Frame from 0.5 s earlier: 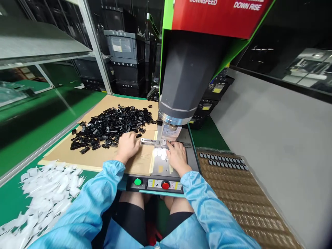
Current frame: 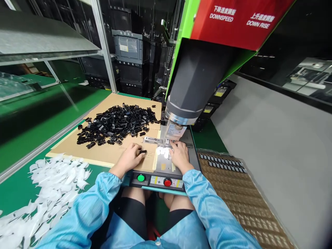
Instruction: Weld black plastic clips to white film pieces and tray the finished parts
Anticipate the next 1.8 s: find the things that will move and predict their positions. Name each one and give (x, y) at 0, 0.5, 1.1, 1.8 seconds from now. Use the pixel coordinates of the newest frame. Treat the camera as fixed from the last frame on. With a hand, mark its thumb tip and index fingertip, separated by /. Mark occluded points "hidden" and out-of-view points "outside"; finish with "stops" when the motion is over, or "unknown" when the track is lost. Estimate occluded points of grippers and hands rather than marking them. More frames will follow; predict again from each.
black plastic clip: (143, 151) (142, 153) (146, 153) (176, 147)
black plastic clip: hidden (134, 153) (133, 154) (154, 146)
left hand: (143, 153)/(141, 147) (136, 154)/(140, 149) (132, 157)/(136, 152) (154, 150)/(154, 146)
right hand: (171, 150)/(170, 141) (143, 159)/(144, 150) (147, 155)/(147, 150) (173, 149)/(172, 145)

